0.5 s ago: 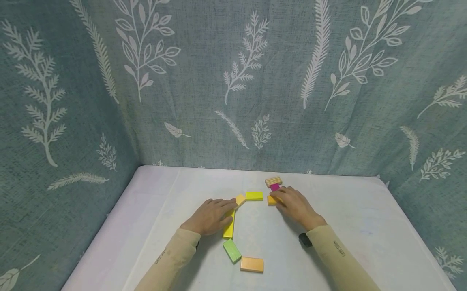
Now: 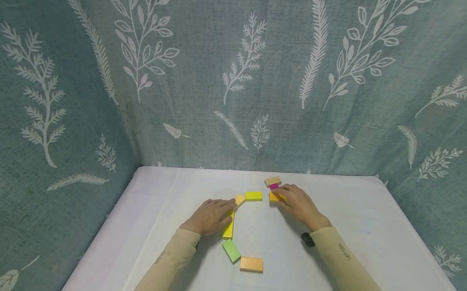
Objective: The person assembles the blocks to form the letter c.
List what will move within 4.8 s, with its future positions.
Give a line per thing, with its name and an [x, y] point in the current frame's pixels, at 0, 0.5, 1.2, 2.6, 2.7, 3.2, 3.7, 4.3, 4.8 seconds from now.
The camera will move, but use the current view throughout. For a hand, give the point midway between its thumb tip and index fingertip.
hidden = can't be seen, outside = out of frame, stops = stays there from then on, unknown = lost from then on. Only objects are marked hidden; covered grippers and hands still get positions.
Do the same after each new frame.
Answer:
orange rectangular block: [276, 197] [277, 196] [276, 201] [287, 239] [287, 242] [280, 254] [277, 261] [272, 266] [271, 266]
right hand: [269, 198] [270, 197] [269, 202] [280, 239] [280, 242] [274, 251] [271, 260] [265, 263] [265, 263]

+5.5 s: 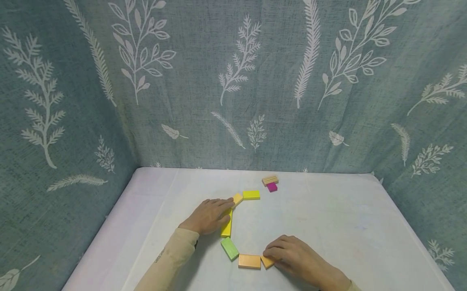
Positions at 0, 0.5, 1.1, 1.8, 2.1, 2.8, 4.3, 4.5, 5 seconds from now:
right hand: [262, 260] [263, 257] [270, 226] [278, 213] [278, 209] [274, 189] [262, 182] [262, 185] [262, 186]

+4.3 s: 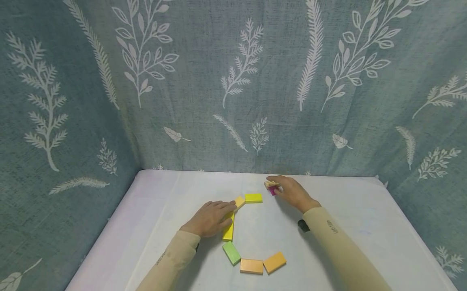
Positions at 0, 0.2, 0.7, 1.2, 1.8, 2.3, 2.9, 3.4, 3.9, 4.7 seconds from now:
small magenta square block: [274, 191] [274, 190] [274, 191] [275, 193] [276, 193] [277, 193] [279, 194] [282, 197] [285, 205] [296, 212]
right hand: [264, 185] [264, 187] [264, 189] [265, 192] [266, 194] [269, 194] [270, 194] [274, 196] [277, 207] [287, 212]

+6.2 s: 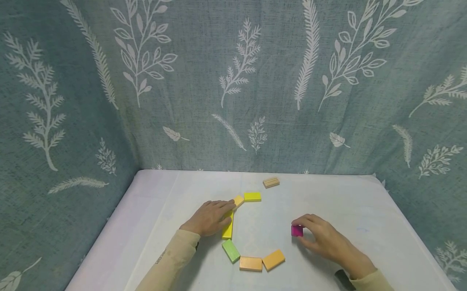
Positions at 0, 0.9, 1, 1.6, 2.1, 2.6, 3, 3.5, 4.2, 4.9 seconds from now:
small magenta square block: [297, 230] [291, 243] [289, 244] [286, 246] stops
right hand: [289, 230] [282, 244] [280, 244] [276, 247] [276, 245] [281, 231] [282, 218] [285, 202] [274, 185] [265, 178]

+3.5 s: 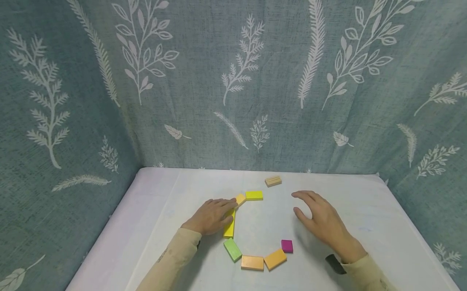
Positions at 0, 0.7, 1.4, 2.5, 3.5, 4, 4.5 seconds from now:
natural wood-grain rectangular block: [273, 181] [273, 181] [273, 181] [271, 183] [273, 184] [276, 189] [272, 198]
right hand: [287, 202] [276, 184] [267, 177] [265, 183] [266, 183] [267, 188] [267, 198]

